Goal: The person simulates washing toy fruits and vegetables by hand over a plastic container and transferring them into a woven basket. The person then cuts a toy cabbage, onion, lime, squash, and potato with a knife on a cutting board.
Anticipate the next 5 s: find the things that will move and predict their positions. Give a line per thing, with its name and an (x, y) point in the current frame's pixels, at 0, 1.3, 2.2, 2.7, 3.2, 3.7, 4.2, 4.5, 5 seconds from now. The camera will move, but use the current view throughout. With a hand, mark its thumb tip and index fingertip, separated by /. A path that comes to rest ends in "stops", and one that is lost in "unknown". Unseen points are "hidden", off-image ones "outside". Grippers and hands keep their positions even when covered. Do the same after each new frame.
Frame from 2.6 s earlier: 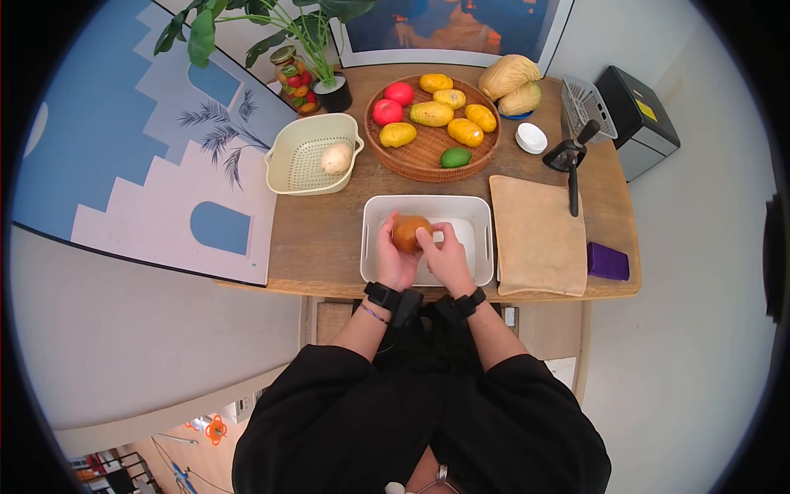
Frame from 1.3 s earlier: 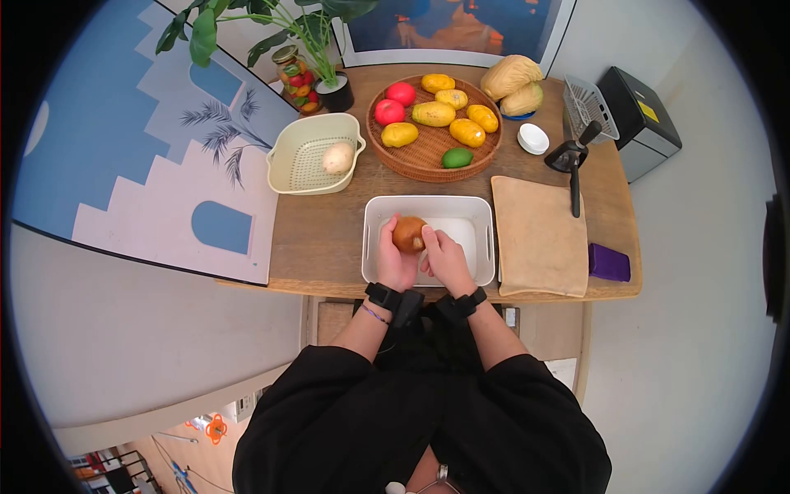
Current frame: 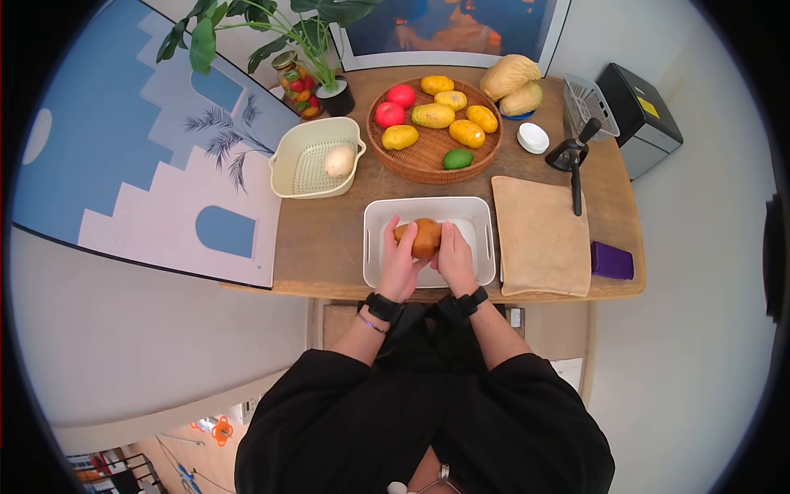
brown toy onion: (421, 238) (435, 143) stops
cream-white toy onion: (339, 161) (343, 156) (429, 241) (415, 243) (417, 248) (423, 236) (415, 236) (418, 240) (419, 249)
left hand: (404, 223)/(403, 215) (349, 166)/(344, 140) (434, 254)/(426, 222) (397, 221)/(407, 221) (397, 227)/(401, 225) (407, 226)/(412, 220) stops
right hand: (442, 226)/(432, 231) (424, 242)/(428, 232) (436, 230)/(434, 213) (415, 237)/(420, 237) (418, 239)/(423, 216) (427, 235)/(432, 219) (433, 229)/(431, 225) (430, 230)/(431, 222) (427, 232)/(427, 217)

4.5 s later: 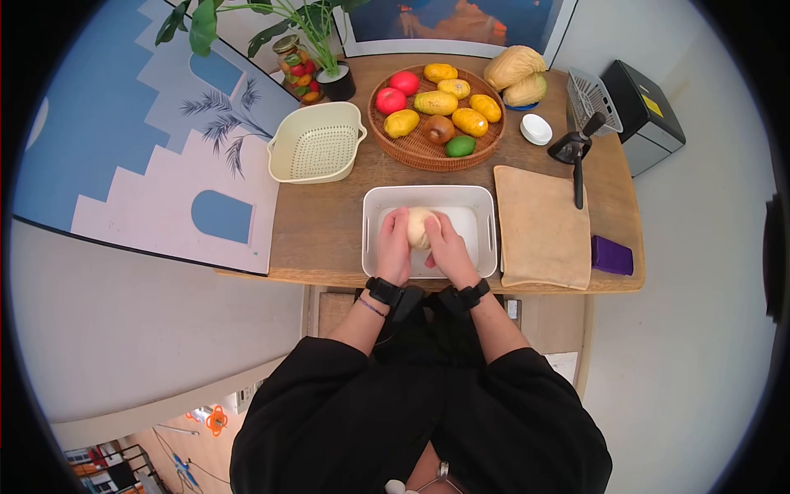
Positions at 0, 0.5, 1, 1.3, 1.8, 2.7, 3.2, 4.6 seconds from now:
right hand: (432, 217)/(432, 209) (429, 219)/(429, 204) (430, 218)/(429, 202) (436, 215)/(429, 210) (418, 227)/(431, 210) (428, 220)/(422, 221) (426, 222)/(427, 216) (445, 213)/(436, 216)

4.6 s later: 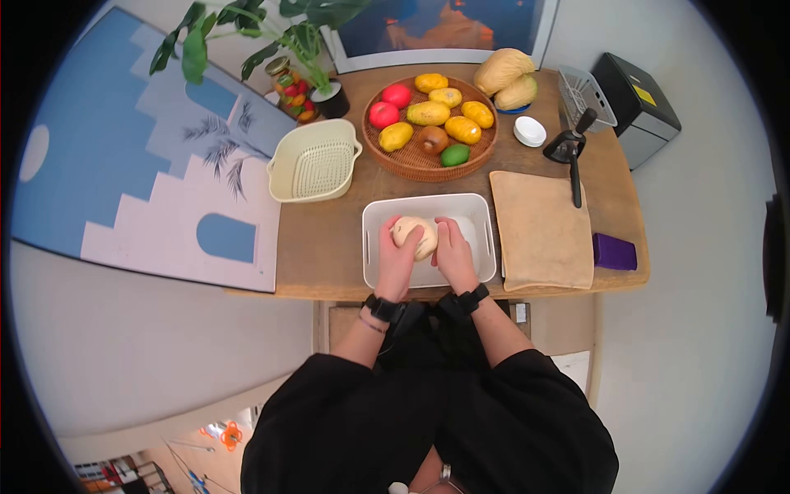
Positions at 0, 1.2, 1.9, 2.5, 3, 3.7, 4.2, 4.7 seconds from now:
cream-white toy onion: (415, 237) (415, 152) stops
white plastic tub: (428, 241) (428, 241) (428, 241) (428, 241) (428, 241) (322, 243) stops
left hand: (412, 224)/(401, 214) (417, 219)/(427, 214) (413, 242)/(424, 237) (386, 253)/(380, 232) (345, 267)/(334, 248) (267, 278)/(259, 268) (268, 249)/(255, 246) (449, 219)/(460, 200)
right hand: (441, 223)/(433, 226) (437, 228)/(431, 231) (433, 244)/(428, 236) (586, 188)/(583, 183) (535, 239)/(538, 219) (517, 259)/(515, 240) (493, 258)/(485, 252) (482, 270)/(469, 208)

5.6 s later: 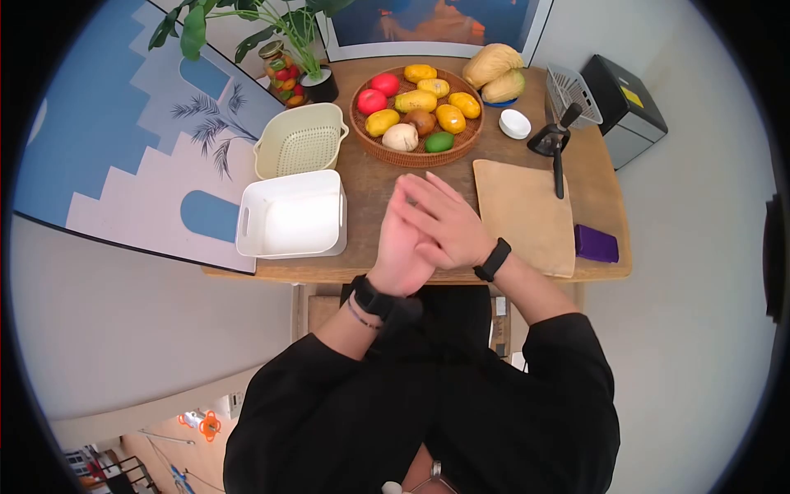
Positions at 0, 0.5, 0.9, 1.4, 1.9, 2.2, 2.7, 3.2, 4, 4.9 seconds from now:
left hand: (396, 186)/(443, 178) (432, 229)/(416, 199) (435, 276)/(423, 233) (450, 118)/(463, 114) (436, 206)/(443, 195) (420, 238)/(426, 224) (401, 244)/(406, 224) (411, 255)/(418, 230) (443, 108)/(457, 71) (442, 183)/(457, 139)
right hand: (412, 241)/(394, 198) (417, 237)/(409, 218) (413, 254)/(407, 236) (436, 183)/(431, 155) (428, 239)/(427, 214) (413, 261)/(413, 236) (389, 257)/(389, 229) (388, 259)/(386, 225) (395, 98)/(378, 56) (409, 165)/(399, 121)

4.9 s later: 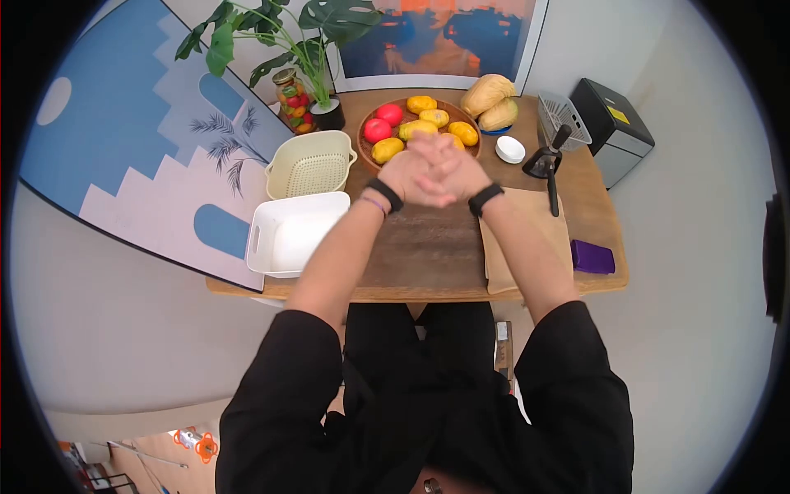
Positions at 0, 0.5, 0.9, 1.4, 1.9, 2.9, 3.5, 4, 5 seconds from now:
left hand: (446, 200)/(460, 159) (483, 144)/(471, 96) (434, 240)/(418, 211) (433, 230)/(431, 219) (432, 240)/(433, 236) (438, 260)/(439, 255) (435, 252)/(436, 247) (428, 228)/(433, 226) (448, 204)/(460, 203)
right hand: (417, 183)/(408, 143) (433, 108)/(430, 79) (417, 227)/(415, 213) (540, 380)/(498, 377) (421, 290)/(410, 277) (442, 258)/(441, 250) (443, 246)/(442, 245) (549, 175)/(536, 175) (463, 208)/(459, 201)

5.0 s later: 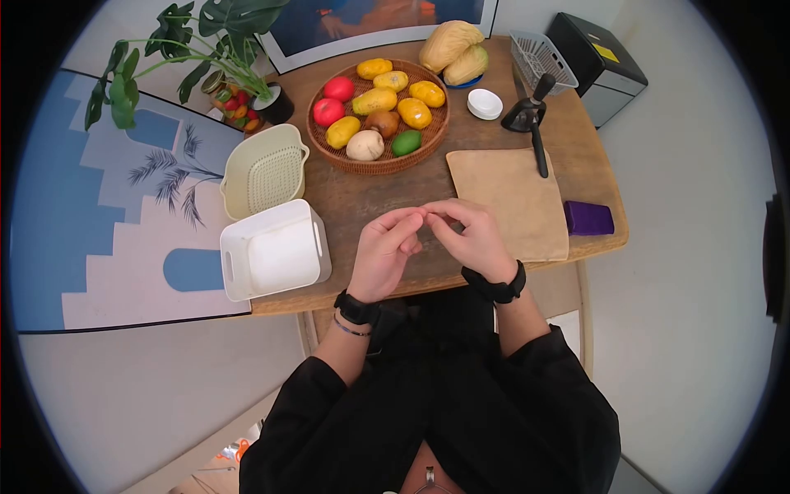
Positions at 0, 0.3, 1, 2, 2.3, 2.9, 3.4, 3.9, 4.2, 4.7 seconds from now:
white plastic tub: (275, 251) (275, 251) (275, 251) (275, 251) (275, 251) (275, 251) (270, 253) (356, 250) (377, 248) (380, 246)
pale yellow toy napa cabbage: (449, 43) (449, 43) (449, 43) (447, 42) (445, 42) (484, 24) (407, 181) (411, 201) (376, 231) (364, 249)
left hand: (411, 217)/(426, 211) (414, 216)/(422, 212) (407, 223)/(406, 225) (397, 234)/(396, 263) (398, 234)/(396, 263) (400, 237)/(398, 264) (319, 275)/(300, 268) (429, 276)/(417, 272) (434, 282)/(425, 252) (360, 241)/(330, 226)
right hand: (431, 217)/(425, 208) (430, 219)/(423, 209) (431, 210)/(441, 215) (410, 64)/(413, 48) (419, 67)/(424, 56) (526, 41)/(511, 34) (459, 185)/(432, 189) (469, 204)/(447, 205) (416, 221)/(409, 216) (388, 256)/(393, 231)

